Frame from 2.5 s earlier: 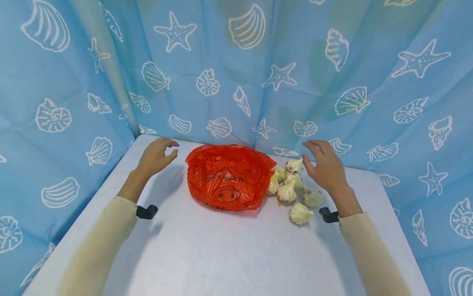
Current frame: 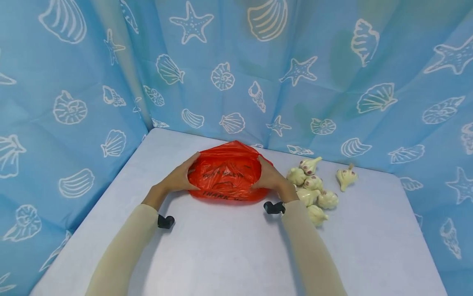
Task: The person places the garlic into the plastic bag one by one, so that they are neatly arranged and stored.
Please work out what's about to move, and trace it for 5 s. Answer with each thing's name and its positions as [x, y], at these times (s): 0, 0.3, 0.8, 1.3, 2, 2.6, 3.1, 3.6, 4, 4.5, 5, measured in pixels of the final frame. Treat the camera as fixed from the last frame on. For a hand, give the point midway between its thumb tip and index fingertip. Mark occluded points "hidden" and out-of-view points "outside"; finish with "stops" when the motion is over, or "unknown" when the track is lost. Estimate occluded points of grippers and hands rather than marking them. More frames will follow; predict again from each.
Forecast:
left hand: [208, 170] [208, 172] [210, 174] [210, 174] [210, 176] [212, 161] [211, 162] [209, 152] [211, 164] stops
right hand: [255, 171] [253, 176] [255, 179] [251, 168] [258, 171] [256, 172] [256, 173] [256, 173] [256, 174] [256, 172] [269, 153]

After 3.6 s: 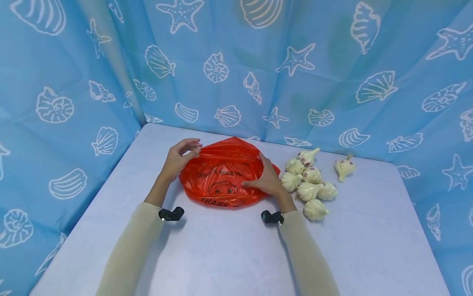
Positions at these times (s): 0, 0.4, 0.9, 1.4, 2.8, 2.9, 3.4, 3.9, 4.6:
left hand: [205, 147] [207, 159] stops
right hand: [253, 167] [253, 167] [254, 165] [267, 146] [338, 169] [340, 170] [343, 171] [342, 164] [344, 166]

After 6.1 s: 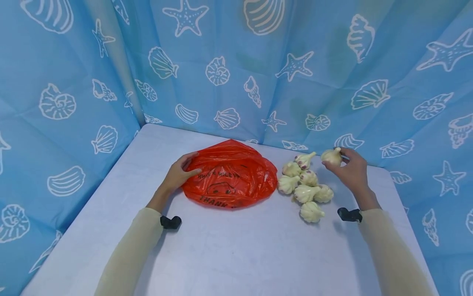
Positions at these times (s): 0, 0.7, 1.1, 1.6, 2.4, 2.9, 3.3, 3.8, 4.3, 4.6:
white garlic bulb: [332, 157] [275, 150] [251, 158] [248, 165] [255, 166] [258, 166] [256, 164] [255, 168] stops
left hand: [205, 161] [211, 164] [211, 163] [211, 163] [210, 164] [211, 164] [210, 163] [210, 162] [216, 169] [221, 170]
right hand: [329, 155] [276, 149] [254, 157] [249, 165] [256, 166] [259, 165] [259, 164] [258, 168] stops

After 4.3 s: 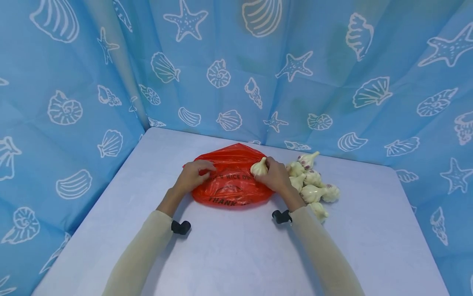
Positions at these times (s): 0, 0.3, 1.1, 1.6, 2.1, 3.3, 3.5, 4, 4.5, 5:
white garlic bulb: [259, 169] [260, 169] [263, 167] [254, 160] [253, 160] [258, 158] [258, 158] [261, 163] stops
left hand: [219, 171] [224, 172] [222, 163] [221, 167] [214, 160] [215, 161] [215, 161] [214, 161] [215, 160] [221, 166]
right hand: [262, 169] [263, 168] [265, 165] [256, 159] [254, 159] [259, 160] [259, 159] [269, 151] [298, 139] [320, 144]

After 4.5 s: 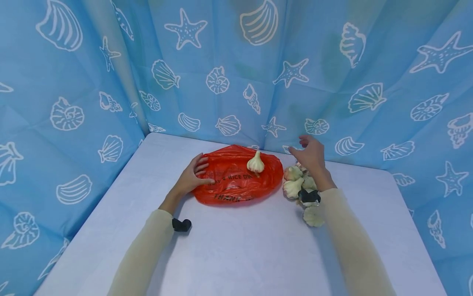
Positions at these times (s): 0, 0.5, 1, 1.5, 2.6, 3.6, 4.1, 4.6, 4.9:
white garlic bulb: [302, 165] [302, 165] [302, 165] [307, 164] [307, 163] [305, 151] [292, 144] [273, 145] [263, 146]
left hand: [214, 165] [220, 171] [222, 172] [217, 168] stops
right hand: [296, 143] [318, 148] [312, 158] [308, 160] [307, 163] [306, 150] [293, 143] [276, 143] [265, 145]

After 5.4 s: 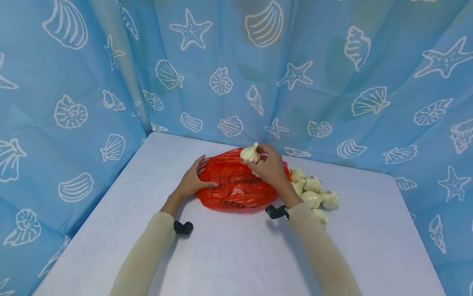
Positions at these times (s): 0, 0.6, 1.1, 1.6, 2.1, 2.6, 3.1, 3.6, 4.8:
white garlic bulb: [250, 155] [243, 165] [248, 167] stops
right hand: [252, 154] [246, 163] [251, 165] [250, 167] [250, 167] [252, 165] [252, 161] [269, 153] [293, 168]

